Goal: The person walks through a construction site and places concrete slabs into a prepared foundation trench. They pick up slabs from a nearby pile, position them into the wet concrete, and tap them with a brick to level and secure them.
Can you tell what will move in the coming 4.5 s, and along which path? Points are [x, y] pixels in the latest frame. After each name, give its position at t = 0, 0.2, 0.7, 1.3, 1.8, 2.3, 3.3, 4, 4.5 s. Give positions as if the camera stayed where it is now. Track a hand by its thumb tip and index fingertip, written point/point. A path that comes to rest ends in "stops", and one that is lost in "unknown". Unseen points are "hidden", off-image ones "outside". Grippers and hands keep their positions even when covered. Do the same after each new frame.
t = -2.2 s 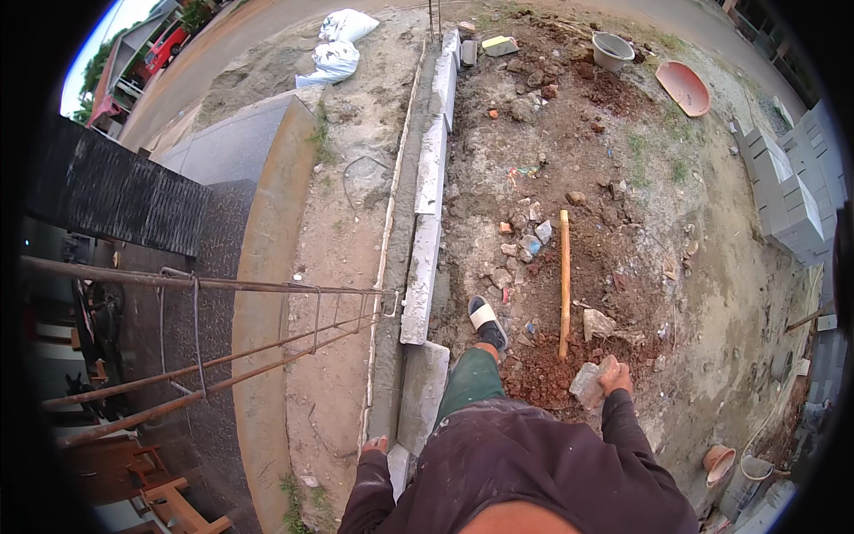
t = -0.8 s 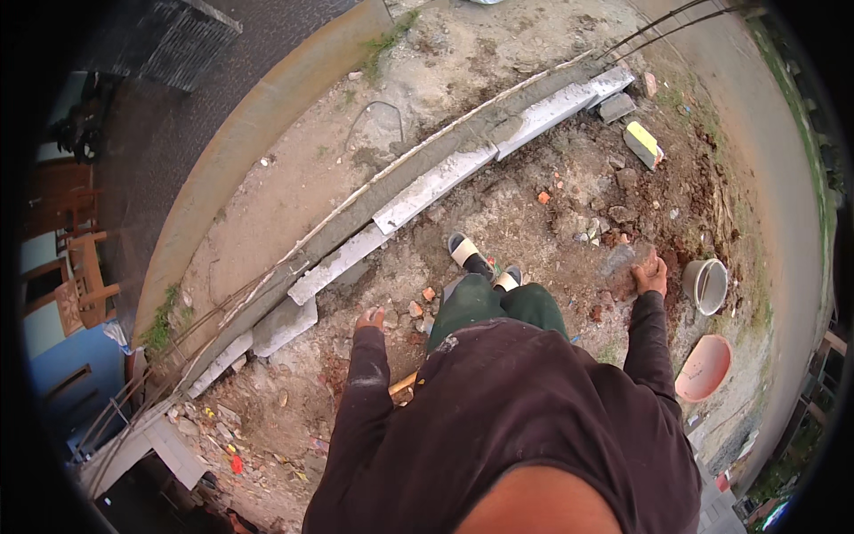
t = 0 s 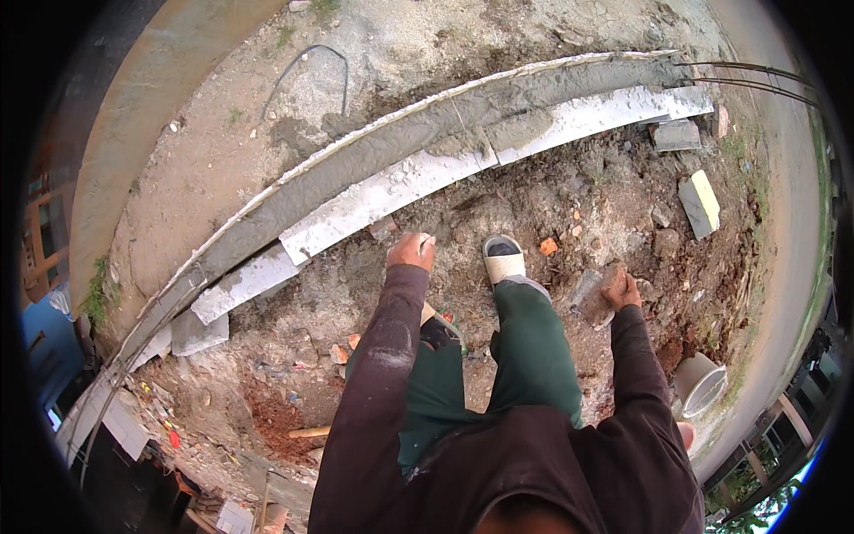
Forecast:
reddish brick chunk with grey mortar: [596, 295] [581, 285] [579, 245] [579, 245] [579, 245] [579, 245] [599, 269] [446, 190] [249, 253]
left hand: [418, 248]/[411, 245] [450, 184]/[435, 170] [450, 162]/[437, 159] [437, 152]/[430, 155] [453, 167]/[448, 167] [414, 183]/[406, 177] [285, 284]/[275, 284] [268, 248]/[261, 247] [273, 247]/[267, 244]
right hand: [590, 288]/[607, 270] [591, 275]/[604, 260] [492, 185]/[496, 173] [443, 170]/[444, 165] [441, 157]/[446, 156] [548, 204]/[562, 195] [597, 250]/[602, 255] [495, 147]/[510, 114] [276, 201]/[272, 169]

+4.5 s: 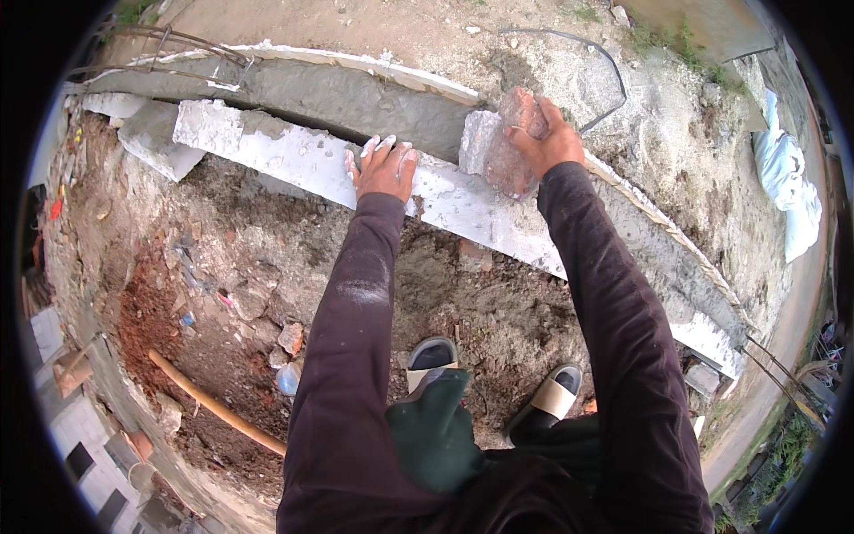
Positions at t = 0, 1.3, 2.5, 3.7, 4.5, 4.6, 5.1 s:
reddish brick chunk with grey mortar: [503, 144] [500, 119] [663, 221] [758, 306] [755, 303] [747, 306] [757, 307]
left hand: [414, 158]/[403, 147] [407, 161]/[402, 151] [386, 152]/[378, 144] [656, 296]/[658, 276] stops
right hand: [515, 133]/[544, 102] [522, 112]/[556, 83] [572, 184]/[602, 143] [716, 281]/[736, 268] [715, 281]/[734, 268] [706, 286]/[724, 269] [720, 279]/[738, 264]

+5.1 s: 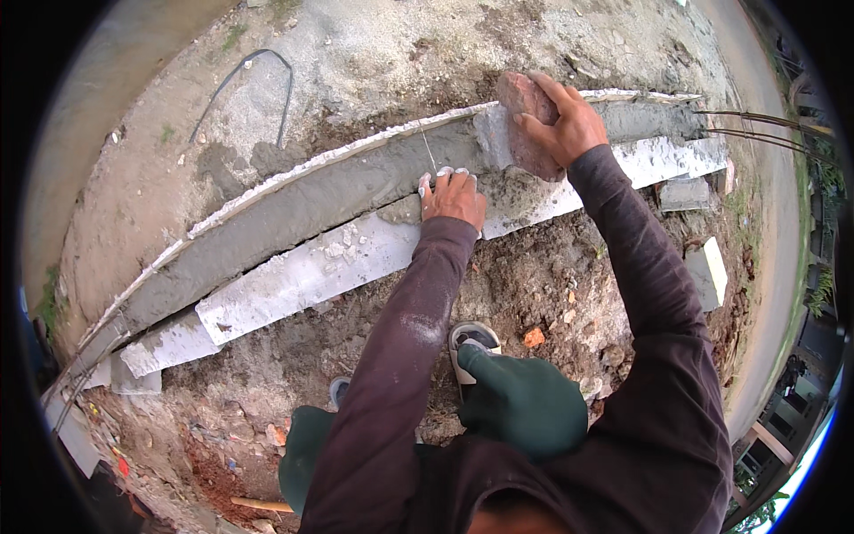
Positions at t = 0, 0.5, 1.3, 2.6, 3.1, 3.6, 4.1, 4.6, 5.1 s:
reddish brick chunk with grey mortar: [519, 129] [518, 88] [519, 136] [611, 478] [781, 330] [713, 77] [703, 130] [751, 266] outside
left hand: [473, 191]/[470, 174] [473, 195]/[468, 180] [467, 198]/[466, 184] [250, 449]/[246, 446] outside/[365, 528] outside outside outside outside/[337, 531]
right hand: [527, 110]/[539, 66] [532, 82]/[552, 38] [530, 145]/[542, 101] [619, 477]/[643, 454] [790, 333]/[801, 318] [721, 82]/[729, 66] [707, 134]/[711, 112] [758, 273]/[763, 249] outside/[673, 524]

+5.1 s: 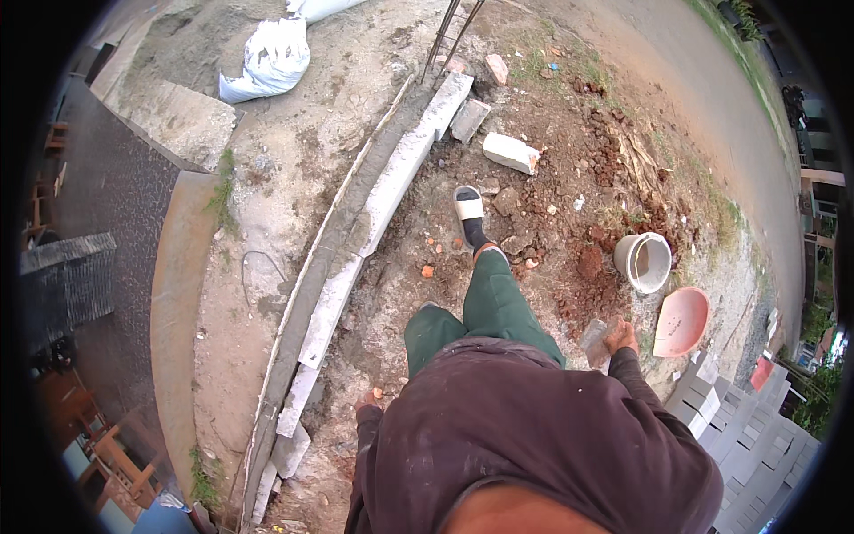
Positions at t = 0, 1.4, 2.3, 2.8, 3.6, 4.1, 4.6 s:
reddish brick chunk with grey mortar: [602, 340] [497, 448] [420, 461] [504, 485] [528, 495] [530, 508] [558, 516]
left hand: [372, 391]/[371, 394] [343, 322]/[336, 317] [485, 268]/[479, 267] [567, 363]/[561, 360] [636, 380]/[631, 372] [712, 399]/[709, 394] [656, 411]/[657, 402]
right hand: [608, 337]/[625, 324] [502, 451]/[516, 456] [416, 470]/[411, 481] [506, 490]/[495, 499] [531, 499]/[514, 508] [536, 509]/[516, 516] [558, 520]/[540, 528]

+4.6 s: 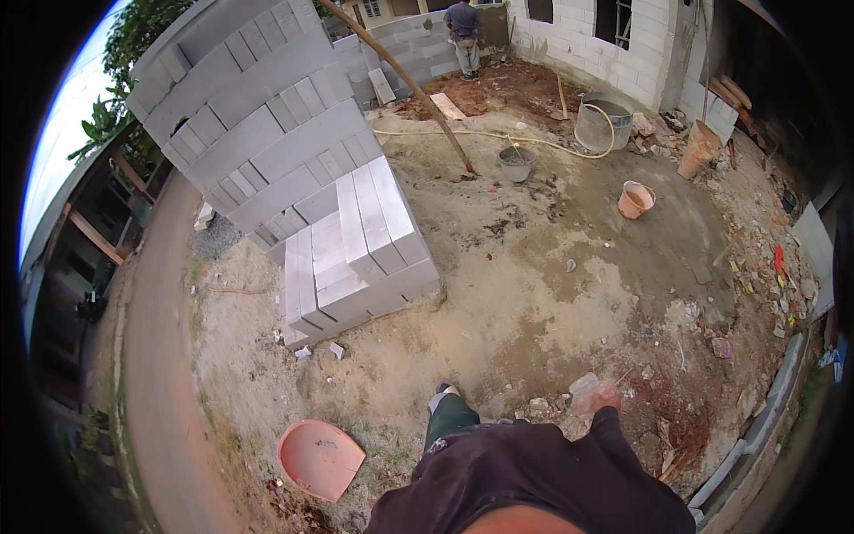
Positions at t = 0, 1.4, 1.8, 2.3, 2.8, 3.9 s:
reddish brick chunk with grey mortar: [590, 395] [607, 290] [589, 290] [694, 218] hidden hidden
left hand: [392, 484]/[387, 484] [424, 286]/[421, 294] [448, 219]/[441, 225] [466, 187]/[473, 205] [416, 292]/[420, 312] [472, 212]/[466, 219]
right hand: [595, 399]/[622, 396] [606, 287]/[625, 296] [598, 289]/[609, 306] [701, 205]/[708, 212] [565, 206]/[569, 207] [584, 181]/[589, 185]

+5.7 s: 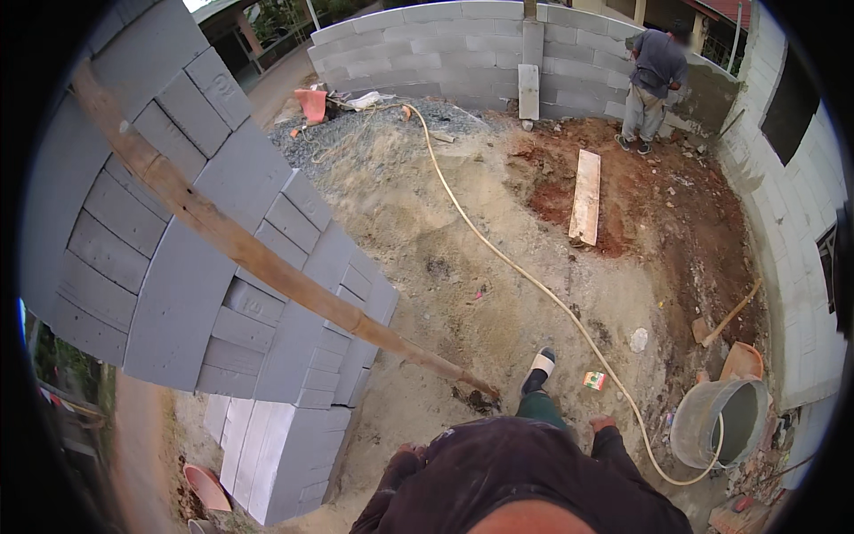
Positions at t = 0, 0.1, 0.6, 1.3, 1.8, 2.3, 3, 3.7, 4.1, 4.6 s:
left hand: [423, 455]/[418, 454] [466, 413]/[461, 415] [471, 338]/[467, 343] [469, 300]/[465, 305] [454, 258]/[453, 264] [437, 216]/[431, 226] [438, 141]/[433, 149] [436, 137]/[432, 142] [434, 150]/[432, 157] [434, 141]/[433, 145]
right hand: [589, 423]/[593, 422] [608, 422]/[614, 421] [640, 352]/[641, 353] [616, 292]/[618, 295] [590, 229]/[596, 231] [547, 169]/[551, 172] [560, 170]/[564, 173] [540, 130]/[542, 133] [544, 159]/[547, 163] [542, 132]/[545, 135]

